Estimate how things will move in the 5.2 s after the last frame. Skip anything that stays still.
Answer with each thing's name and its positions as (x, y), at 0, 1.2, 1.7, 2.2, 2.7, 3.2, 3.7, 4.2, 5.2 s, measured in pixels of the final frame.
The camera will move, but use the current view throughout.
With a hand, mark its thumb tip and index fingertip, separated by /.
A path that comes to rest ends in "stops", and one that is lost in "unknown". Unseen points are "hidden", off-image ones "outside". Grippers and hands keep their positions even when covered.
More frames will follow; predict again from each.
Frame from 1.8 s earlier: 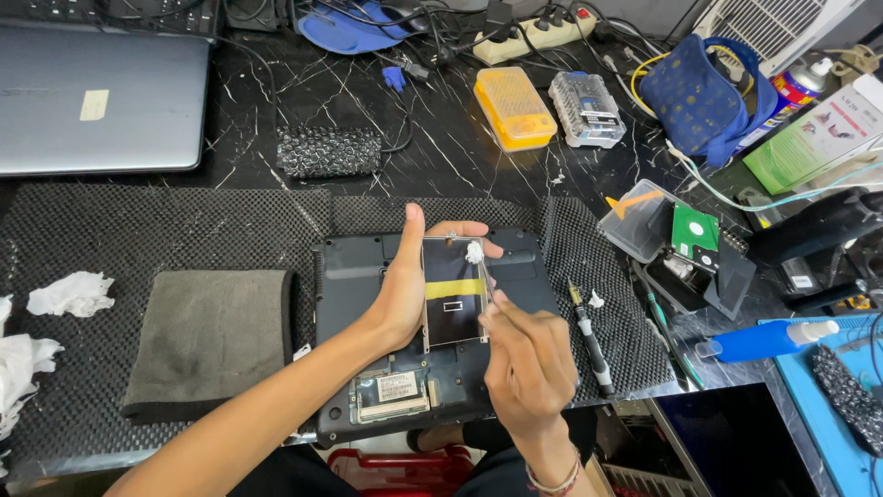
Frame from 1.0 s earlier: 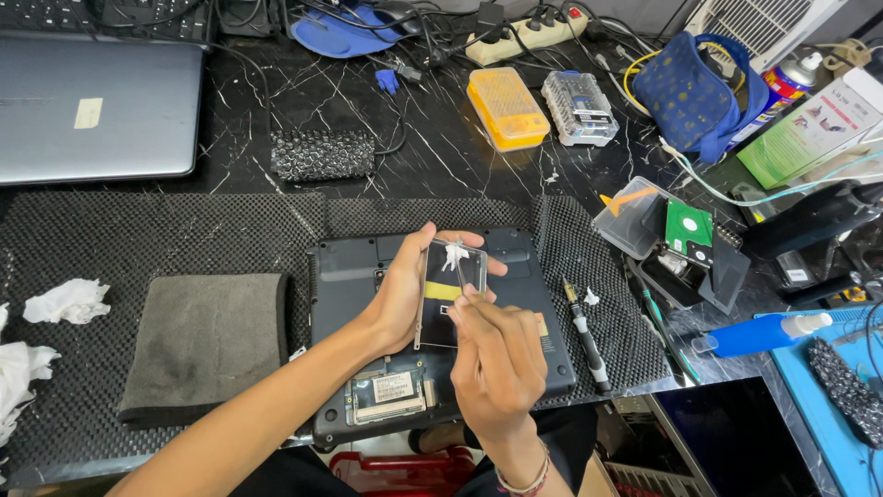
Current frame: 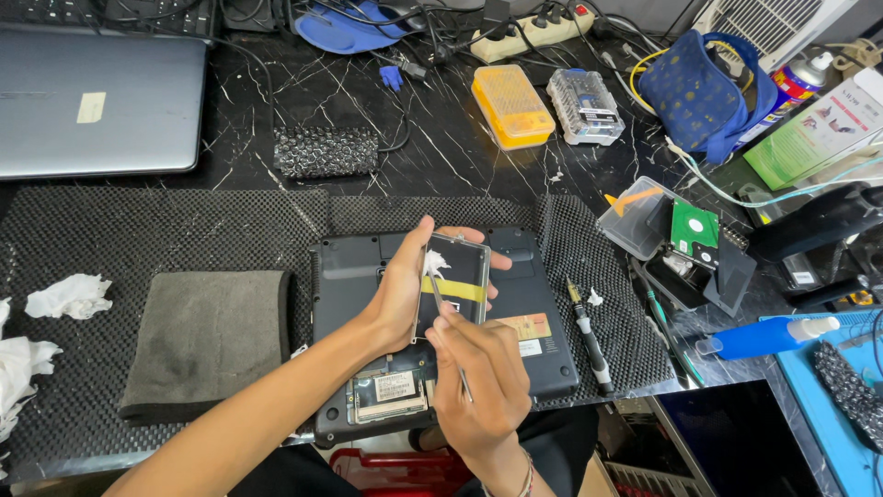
metal tweezers: (447, 329) (508, 335) (550, 304) (558, 303) (555, 298) (559, 295) (527, 308) (556, 303) (557, 292)
small white tissue wad: (435, 262) (436, 294) (480, 260) (489, 256) stops
left hand: (430, 216)/(481, 245) (421, 207)/(478, 238) (467, 234)/(474, 237) (483, 252)/(480, 253) (481, 246)/(487, 255) (488, 258)/(488, 264) (484, 251)/(491, 263) (478, 244)/(485, 255) (483, 249)/(488, 257)
right hand: (435, 328)/(439, 326) (509, 330)/(508, 323) (558, 300)/(552, 294) (563, 296)/(561, 294) (556, 297)/(555, 291) (566, 295)/(565, 291) (524, 317)/(524, 320) (563, 309)/(569, 302) (569, 287)/(555, 288)

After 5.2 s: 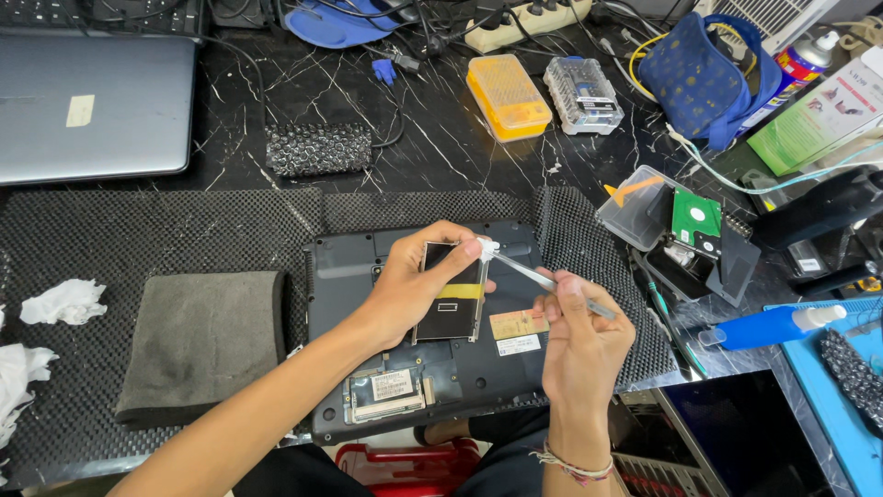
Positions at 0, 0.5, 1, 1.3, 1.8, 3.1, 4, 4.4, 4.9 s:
metal tweezers: (555, 286) (548, 288) (551, 292) (550, 291) (549, 295) (498, 309) (467, 331) (458, 361) (495, 309)
small white tissue wad: (487, 248) (484, 245) (482, 244) (485, 245) (484, 249) (462, 251) (419, 291) (400, 308) (445, 260)
left hand: (478, 245)/(484, 252) (474, 241)/(480, 249) (475, 241)/(479, 249) (477, 242)/(485, 248) (439, 207)/(490, 237) (462, 232)/(510, 258) (454, 225)/(506, 250) stops
right hand: (567, 280)/(553, 282) (547, 287)/(543, 271) (543, 286)/(550, 282) (545, 285)/(546, 281) (542, 291)/(546, 286) (486, 300)/(489, 305) (462, 332)/(460, 337) (444, 351)/(449, 356) (486, 298)/(486, 303)

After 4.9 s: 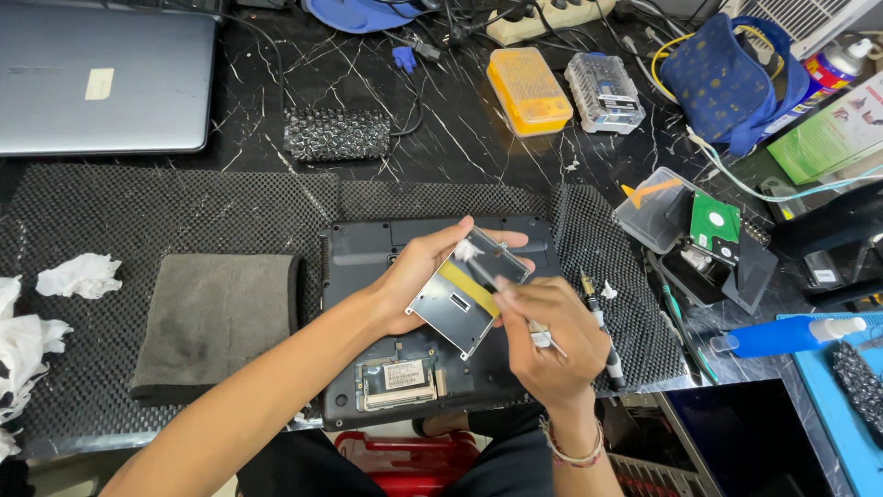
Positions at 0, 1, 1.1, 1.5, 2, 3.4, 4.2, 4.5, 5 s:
black hard drive caddy with yellow tape: (469, 291) (472, 280) (471, 280) (472, 282) (474, 287) (472, 275) stops
metal tweezers: (513, 304) (519, 287) (520, 286) (527, 280) (532, 285) (555, 281) (549, 274) (550, 274) (558, 276)
small white tissue wad: (465, 251) (472, 227) (472, 228) (469, 228) (474, 229) (493, 228) (489, 219) (492, 219) (496, 225)
left hand: (475, 218)/(526, 242) (458, 209)/(510, 219) (459, 210)/(514, 221) (464, 209)/(516, 219) (465, 211)/(519, 225) (487, 218)/(492, 222) (478, 219)/(480, 222) (489, 221)/(492, 219) (496, 227)/(500, 229)
right hand: (504, 292)/(506, 297) (503, 272)/(509, 277) (503, 275)/(512, 275) (515, 269)/(524, 271) (522, 276)/(521, 277) (547, 275)/(555, 276) (547, 275)/(552, 270) (553, 276)/(553, 271) (556, 276)/(559, 273)

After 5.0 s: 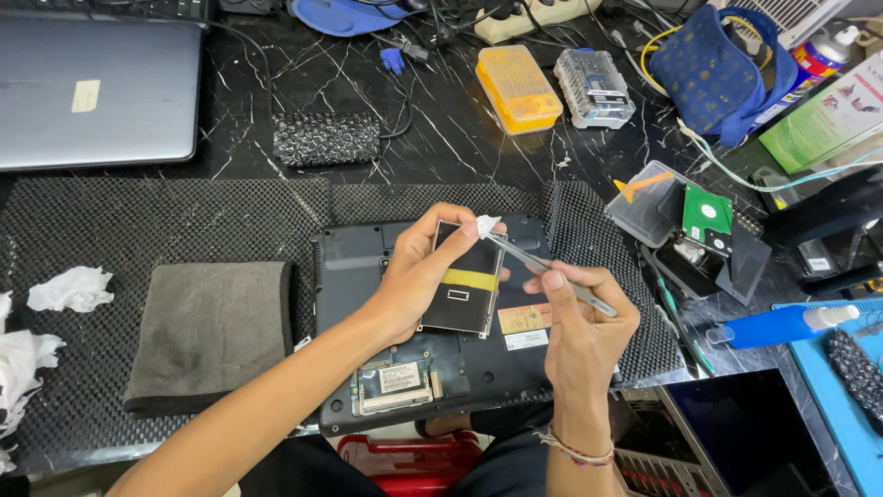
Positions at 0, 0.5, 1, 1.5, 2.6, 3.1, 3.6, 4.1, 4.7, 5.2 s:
metal tweezers: (550, 273) (555, 272) (552, 287) (486, 294) (486, 301) (474, 296) (476, 301) (478, 299) (498, 281) (482, 271)
small white tissue wad: (486, 225) (491, 230) (494, 230) (452, 234) (449, 233) (455, 226) (455, 229) (452, 232) (483, 232) (476, 232)
left hand: (484, 227)/(489, 229) (487, 233)/(484, 231) (444, 200)/(496, 210) (444, 204)/(509, 230) (438, 203)/(507, 229) (440, 207)/(502, 229) (440, 208)/(503, 233) (439, 202)/(507, 229) (427, 202)/(487, 219) (425, 213)/(480, 220)
right hand: (547, 274)/(551, 271) (551, 272)/(554, 267) (551, 283)/(558, 282) (484, 293)/(481, 294) (473, 290)/(477, 298) (466, 288)/(469, 293) (466, 291)/(470, 300) (468, 290)/(471, 295) (502, 284)/(498, 294) (484, 277)/(479, 282)

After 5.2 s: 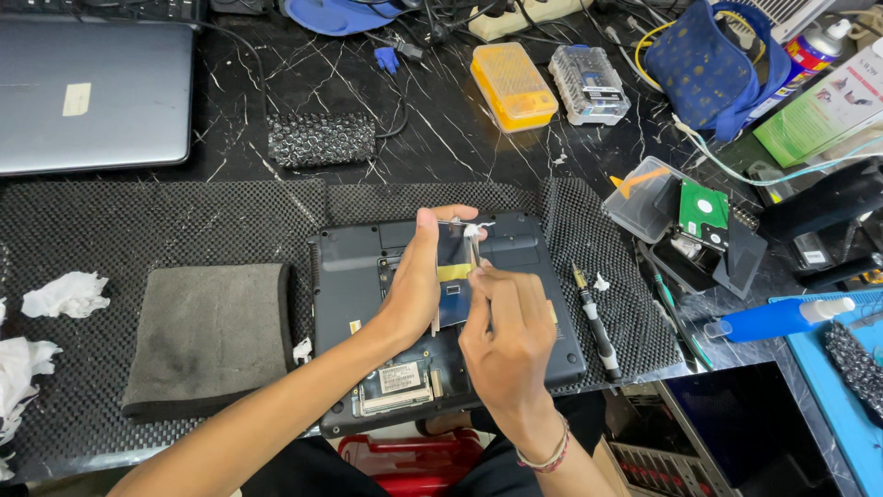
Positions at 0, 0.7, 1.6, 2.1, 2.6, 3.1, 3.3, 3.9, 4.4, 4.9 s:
black hard drive caddy with yellow tape: (454, 273) (451, 268) (443, 260) (439, 248) (448, 254) (449, 256) (447, 256) (457, 266) stops
metal tweezers: (479, 269) (490, 281) (501, 312) (504, 333) (506, 340) (480, 317) (479, 323) (486, 290) (465, 279) (513, 254)
small white tissue wad: (472, 231) (467, 234) (468, 282) (464, 290) (441, 293) (420, 271) (418, 275) (437, 231) (442, 215) (448, 219)
left hand: (420, 212)/(476, 219) (412, 207)/(474, 210) (409, 199)/(462, 200) (406, 193)/(457, 192) (409, 190)/(475, 195) (410, 189)/(480, 201) (409, 190)/(477, 200) (422, 198)/(492, 214) (419, 195)/(491, 209) (427, 197)/(497, 215)
right hand: (480, 275)/(475, 280) (489, 273)/(482, 286) (504, 319)/(506, 331) (497, 330)/(499, 340) (489, 335)/(490, 339) (464, 313)/(470, 316) (464, 318)/(468, 322) (471, 281)/(476, 287) (453, 265)/(451, 274) (506, 247)/(507, 250)

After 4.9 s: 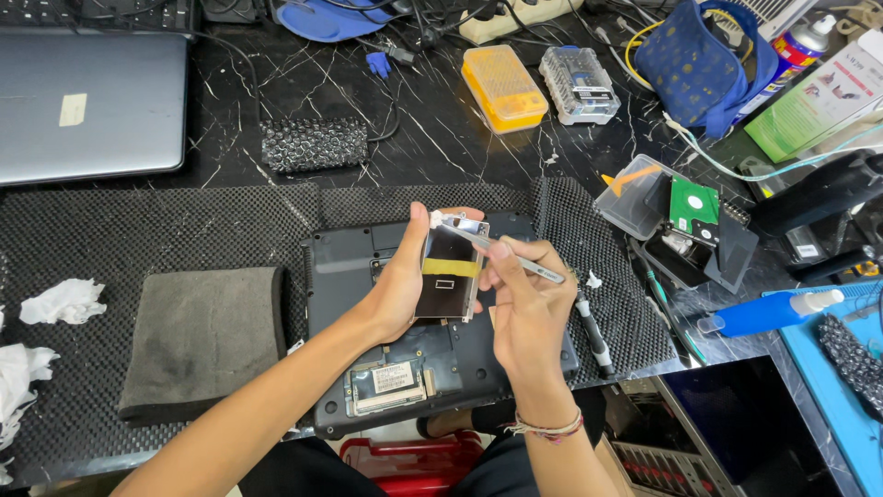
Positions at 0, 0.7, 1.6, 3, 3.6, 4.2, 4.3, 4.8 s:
metal tweezers: (502, 253) (496, 274) (499, 277) (487, 269) (530, 255) (530, 281) (530, 277) (511, 270)
small white tissue wad: (437, 220) (436, 221) (457, 220) (453, 219) (460, 219) (467, 220) (465, 219) (445, 220)
left hand: (415, 198)/(487, 215) (411, 211)/(471, 209) (420, 202)/(489, 215) (428, 211)/(480, 204) (439, 219)/(485, 210) (424, 198)/(469, 213) (421, 191)/(472, 212) (434, 199)/(481, 219)
right hand: (495, 246)/(497, 249) (485, 264)/(493, 271) (491, 271)/(492, 273) (491, 260)/(488, 266) (515, 248)/(523, 247) (517, 268)/(518, 278) (519, 267)/(524, 276) (494, 258)/(500, 266)

